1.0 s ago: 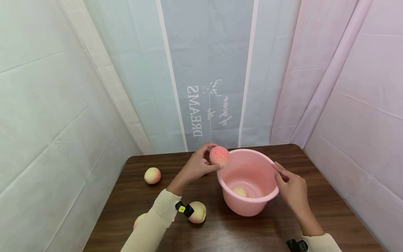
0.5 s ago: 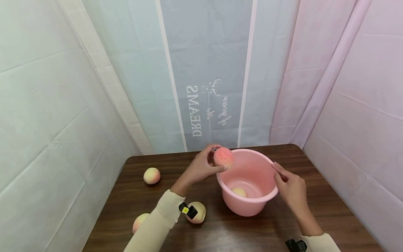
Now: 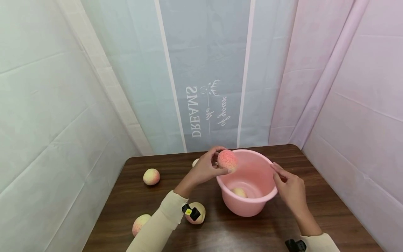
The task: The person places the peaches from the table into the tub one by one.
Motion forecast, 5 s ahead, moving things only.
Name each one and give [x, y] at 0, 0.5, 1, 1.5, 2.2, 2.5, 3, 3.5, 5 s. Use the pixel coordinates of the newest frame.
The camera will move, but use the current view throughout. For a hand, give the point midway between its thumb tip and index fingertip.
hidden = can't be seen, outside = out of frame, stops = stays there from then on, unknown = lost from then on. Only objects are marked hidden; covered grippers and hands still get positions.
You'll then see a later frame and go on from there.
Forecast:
large red-blushed peach: [227, 160] [230, 163] [233, 164] [252, 188] stops
left hand: [232, 161] [234, 163] [236, 164] [235, 162] [228, 162] [227, 162] [223, 162] [219, 163] [204, 173]

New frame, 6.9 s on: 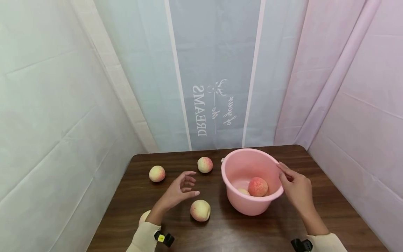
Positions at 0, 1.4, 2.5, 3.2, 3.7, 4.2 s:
left hand: [199, 185] [201, 194] [202, 201] [202, 205] [203, 209] [203, 212]

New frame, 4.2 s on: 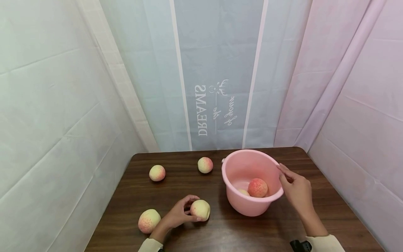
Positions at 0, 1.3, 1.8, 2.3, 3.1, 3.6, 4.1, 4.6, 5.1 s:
pale yellow creased peach: [200, 210] [199, 199] [200, 187] [204, 178] [213, 167] [222, 164] [225, 164] [228, 166] [230, 167]
left hand: [203, 211] [200, 200] [201, 189] [206, 178] [216, 167] [225, 164] [227, 167] [230, 171] [233, 171]
right hand: [285, 170] [285, 170] [285, 170] [286, 170] [286, 168] [286, 169] [285, 174] [283, 178] [283, 178]

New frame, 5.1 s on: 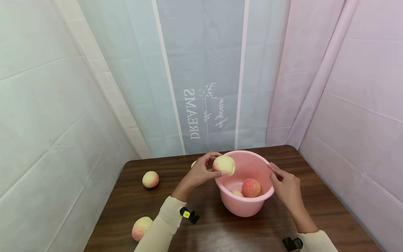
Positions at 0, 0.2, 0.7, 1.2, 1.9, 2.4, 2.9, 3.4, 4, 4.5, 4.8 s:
pale yellow creased peach: [224, 166] [228, 171] [232, 183] stops
left hand: [226, 166] [226, 165] [221, 164] [219, 163] [215, 164] [212, 165] [211, 164] [208, 163] [202, 166] [200, 167] [198, 168]
right hand: [275, 169] [275, 169] [276, 167] [276, 168] [275, 168] [275, 167] [276, 163] stops

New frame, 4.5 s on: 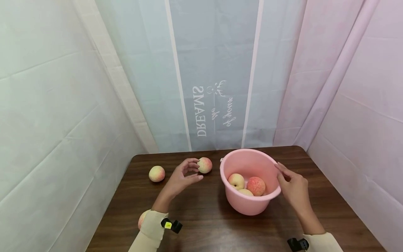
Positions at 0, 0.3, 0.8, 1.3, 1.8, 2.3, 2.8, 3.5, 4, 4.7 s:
left hand: [203, 170] [201, 172] [197, 172] [193, 175] [188, 178] [183, 181] [180, 185] [174, 189] [161, 195] [153, 201]

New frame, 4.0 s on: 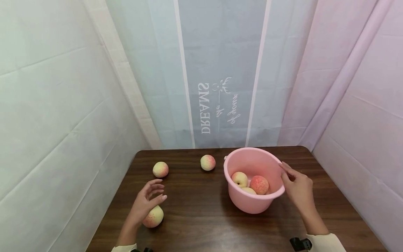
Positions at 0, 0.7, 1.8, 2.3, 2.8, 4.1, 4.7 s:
left hand: [164, 190] [156, 196] [151, 210] [151, 213] [152, 215] [153, 215] [155, 210]

